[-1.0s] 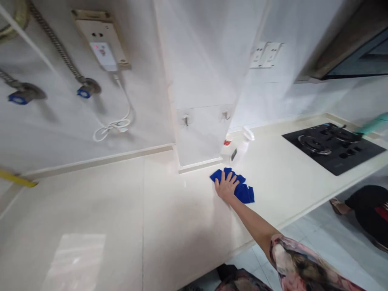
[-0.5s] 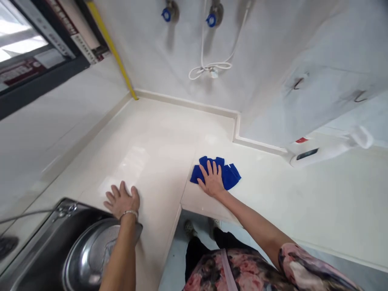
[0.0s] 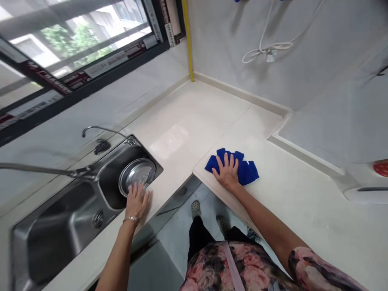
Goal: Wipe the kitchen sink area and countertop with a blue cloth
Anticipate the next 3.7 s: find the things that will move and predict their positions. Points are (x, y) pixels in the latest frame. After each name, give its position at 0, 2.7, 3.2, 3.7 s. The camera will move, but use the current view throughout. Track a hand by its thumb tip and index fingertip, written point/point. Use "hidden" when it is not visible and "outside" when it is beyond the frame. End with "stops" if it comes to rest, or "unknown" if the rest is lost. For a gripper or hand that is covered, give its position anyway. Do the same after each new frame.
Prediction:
blue cloth: (233, 167) (163, 201) (156, 259) outside
right hand: (212, 169)/(217, 156) (155, 212)/(151, 202) unknown

